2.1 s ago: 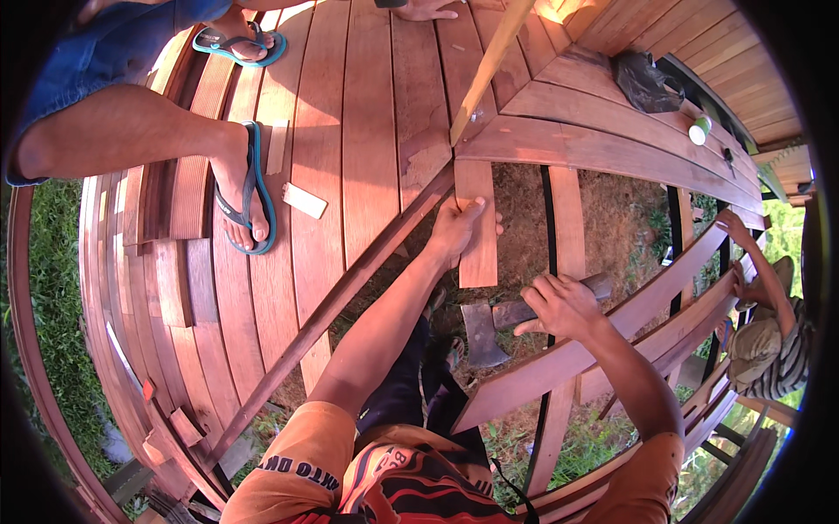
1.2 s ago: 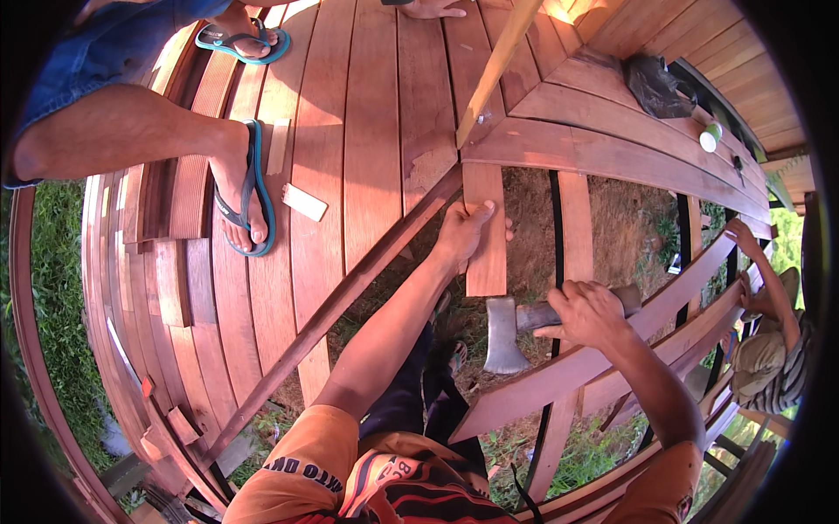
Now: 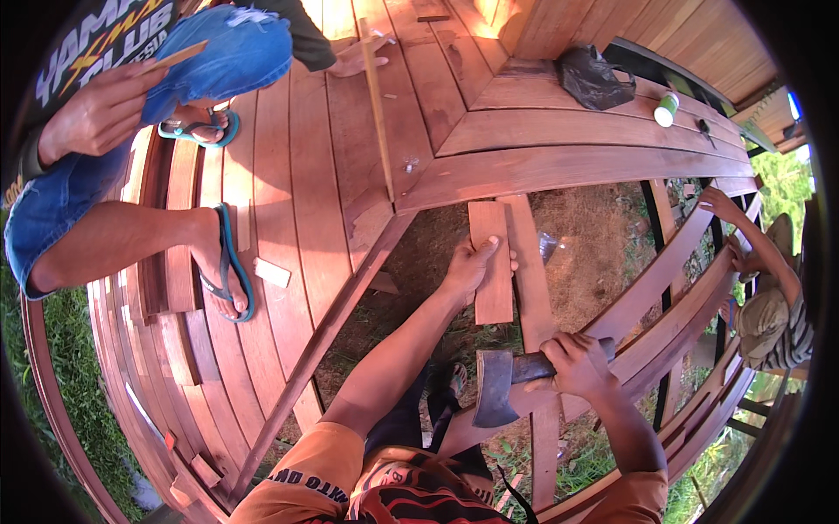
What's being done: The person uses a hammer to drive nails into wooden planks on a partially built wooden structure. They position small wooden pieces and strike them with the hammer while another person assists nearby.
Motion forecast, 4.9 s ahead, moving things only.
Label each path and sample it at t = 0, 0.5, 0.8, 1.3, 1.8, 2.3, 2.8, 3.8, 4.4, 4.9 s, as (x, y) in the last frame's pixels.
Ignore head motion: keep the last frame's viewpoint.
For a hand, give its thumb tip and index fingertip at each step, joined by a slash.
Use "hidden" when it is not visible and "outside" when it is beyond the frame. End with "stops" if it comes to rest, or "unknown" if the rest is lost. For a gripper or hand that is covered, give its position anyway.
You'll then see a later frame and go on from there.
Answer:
short flat wooden block: (492, 263) (512, 258) (509, 257) (510, 258) (511, 253) (417, 308) (408, 271) stops
hatchet with dark handle: (524, 369) (567, 331) (559, 359) (561, 375) (552, 356) (538, 377) (458, 399) (411, 377) (415, 371) (403, 397)
left hand: (497, 235)/(501, 239) (509, 229)/(504, 232) (509, 228)/(503, 234) (507, 227)/(503, 234) (513, 228)/(506, 235) (420, 295)/(415, 284) (411, 253)/(394, 239) (409, 244)/(396, 233) (407, 246)/(394, 244) (408, 245)/(396, 244)
right hand: (526, 387)/(550, 350) (572, 345)/(594, 315) (570, 362)/(581, 330) (562, 357)/(571, 325) (563, 366)/(580, 333) (537, 395)/(557, 359) (460, 414)/(485, 380) (421, 388)/(442, 362) (417, 400)/(439, 377) (414, 413)/(426, 385)

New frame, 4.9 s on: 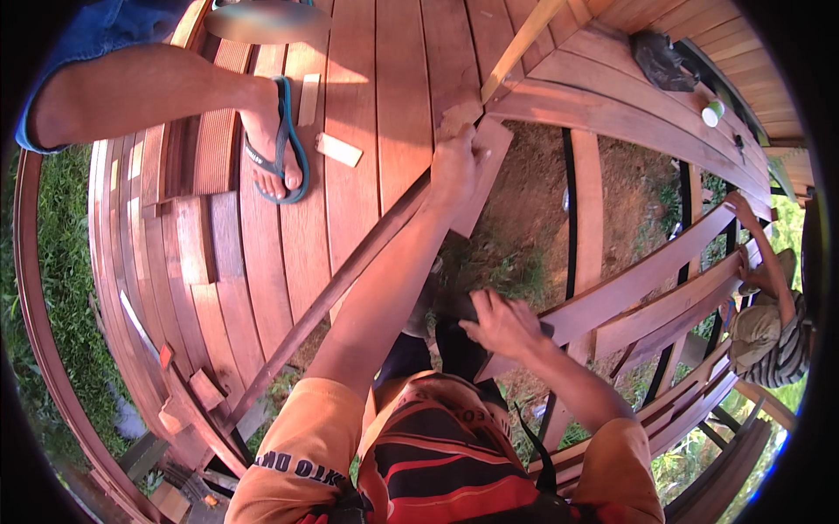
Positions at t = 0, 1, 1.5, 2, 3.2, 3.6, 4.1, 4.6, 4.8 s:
hatchet with dark handle: (452, 308) (452, 327) (481, 275) (465, 308) (470, 307) (469, 309) (466, 325) (466, 305) (478, 314)
right hand: (462, 326)/(478, 298) (469, 341)/(481, 313) (487, 294)/(503, 269) (483, 326)/(493, 299) (487, 328)/(499, 303) (487, 332)/(496, 305) (486, 337)/(491, 309) (484, 334)/(488, 301) (490, 342)/(492, 316)

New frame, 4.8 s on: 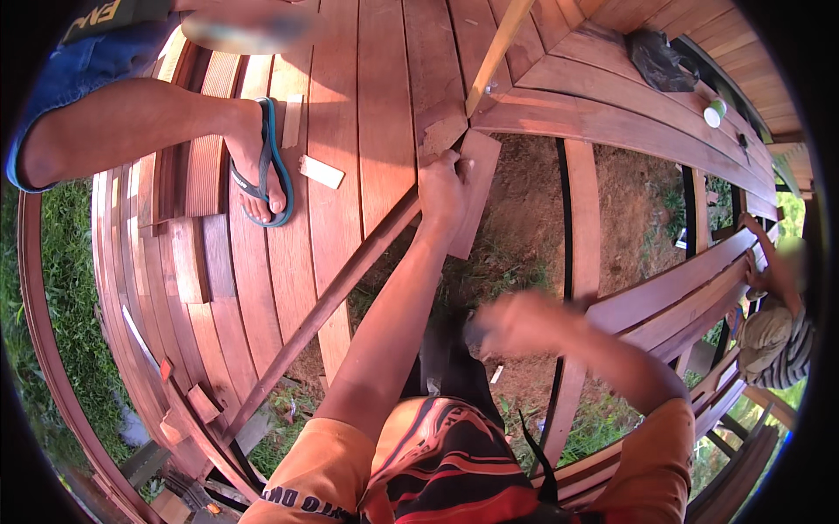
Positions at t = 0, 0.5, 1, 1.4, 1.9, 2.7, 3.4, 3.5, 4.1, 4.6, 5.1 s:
short flat wooden block: (472, 194) (479, 236) (493, 191) (495, 191) (497, 193) (584, 260) (592, 200) (593, 200) (595, 194) (596, 194) (495, 350)
hatchet with dark handle: (467, 335) (464, 365) (494, 324) (520, 293) (524, 278) (584, 363) (607, 294) (608, 293) (615, 295) (611, 309) (621, 365)
left hand: (467, 165)/(457, 160) (477, 213)/(468, 210) (478, 166)/(463, 170) (478, 159)/(463, 165) (479, 159)/(466, 166) (564, 225)/(548, 231) (568, 169)/(548, 177) (568, 168)/(549, 177) (569, 164)/(551, 176) (570, 164)/(552, 177) (475, 310)/(465, 328)
right hand: (479, 364)/(482, 337) (480, 379)/(482, 351) (507, 342)/(510, 308) (540, 302)/(541, 274) (540, 317)/(542, 293) (595, 381)/(604, 351) (625, 307)/(628, 283) (626, 306)/(629, 282) (634, 309)/(632, 287) (631, 317)/(629, 295) (628, 387)/(637, 364)

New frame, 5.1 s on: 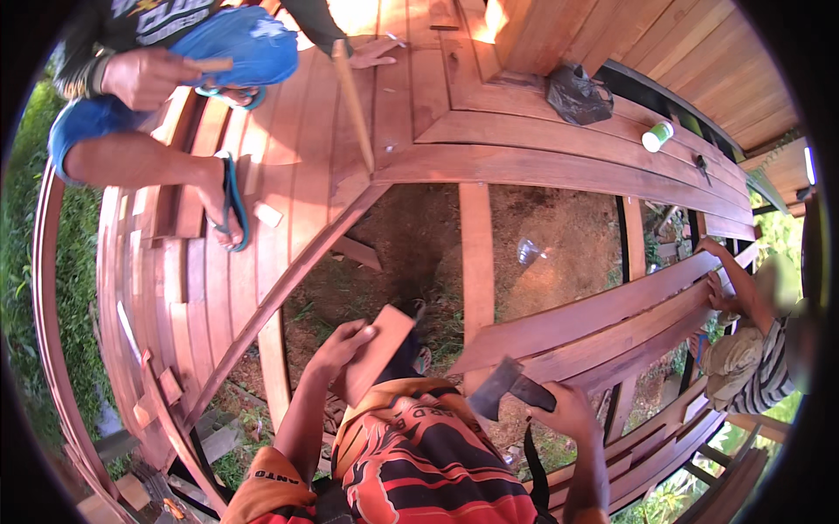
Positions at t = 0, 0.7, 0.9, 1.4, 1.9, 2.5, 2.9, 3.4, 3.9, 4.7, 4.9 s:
short flat wooden block: (374, 352) (263, 346) (238, 342) (190, 334) stops
hatchet with dark handle: (522, 388) (512, 470) (523, 500) (532, 503) (540, 508) hidden hidden hidden hidden hidden hidden
long reddish plank with mitered end: (608, 307) (608, 307) (608, 307) (601, 308) (587, 305) (539, 249) (538, 228) (529, 214) (527, 205) (531, 208) (535, 207)
left hand: (374, 325)/(368, 340) (184, 299)/(182, 300) (174, 304)/(168, 302) (443, 351)/(437, 339) (442, 348)/(437, 347) (376, 263)/(370, 275) (363, 228)/(363, 240) (356, 222)/(365, 231) (356, 221)/(367, 229) (358, 218)/(371, 229) (361, 218)/(373, 228)
right hand: (529, 409)/(541, 388) (497, 465)/(497, 469) (509, 491)/(520, 501) (517, 498)/(526, 509) (546, 496)/(557, 516) (569, 258)/(556, 259) (547, 231)/(546, 230) (542, 216)/(541, 215) (537, 213)/(534, 212) (543, 211)/(542, 213) (546, 211)/(544, 211)

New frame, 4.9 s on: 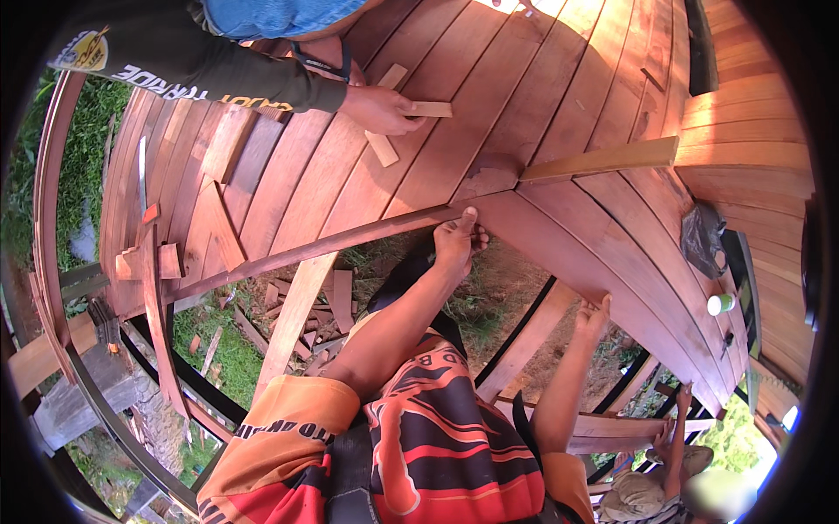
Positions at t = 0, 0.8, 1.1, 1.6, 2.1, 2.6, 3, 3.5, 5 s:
long reddish plank with mitered end: (603, 280) (613, 279) (626, 288) (616, 286) (599, 280) (603, 281) (595, 281) (599, 277) (625, 310)
left hand: (471, 207)/(476, 222) (476, 201)/(478, 218) (491, 186)/(488, 206) (486, 189)/(489, 211) (475, 195)/(473, 210) (477, 198)/(475, 203) (482, 195)/(484, 210) (483, 194)/(486, 210) (479, 182)/(477, 197)
right hand: (609, 293)/(606, 288) (609, 288)/(598, 285) (565, 315)/(597, 313) (505, 320)/(543, 300) (555, 280)/(582, 256) (557, 280)/(583, 255) unknown

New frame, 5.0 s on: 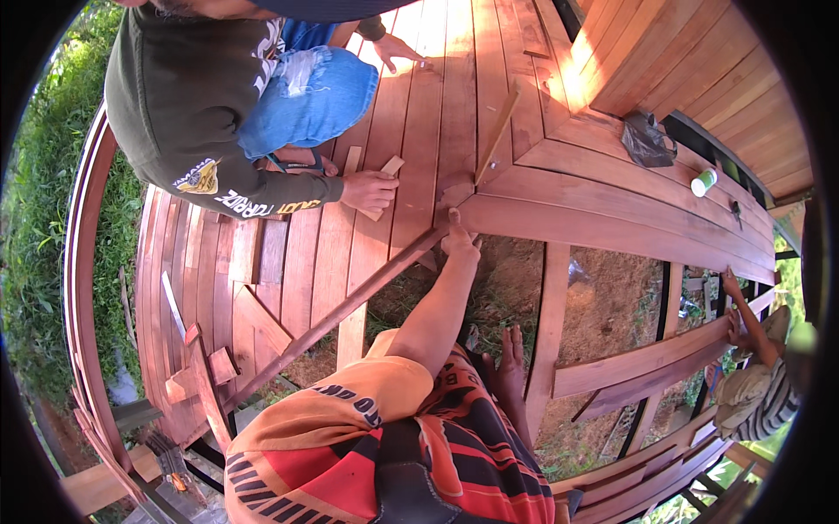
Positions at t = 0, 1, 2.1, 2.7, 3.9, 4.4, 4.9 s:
long reddish plank with mitered end: (616, 236) (635, 244) (658, 245) (638, 238) (638, 238) (638, 238) (621, 239)
left hand: (452, 207)/(459, 222) (470, 207)/(480, 228) (462, 199)/(469, 221) (395, 332)/(399, 313) (371, 322)/(372, 315) (476, 254)/(480, 264) (482, 207)/(492, 210)

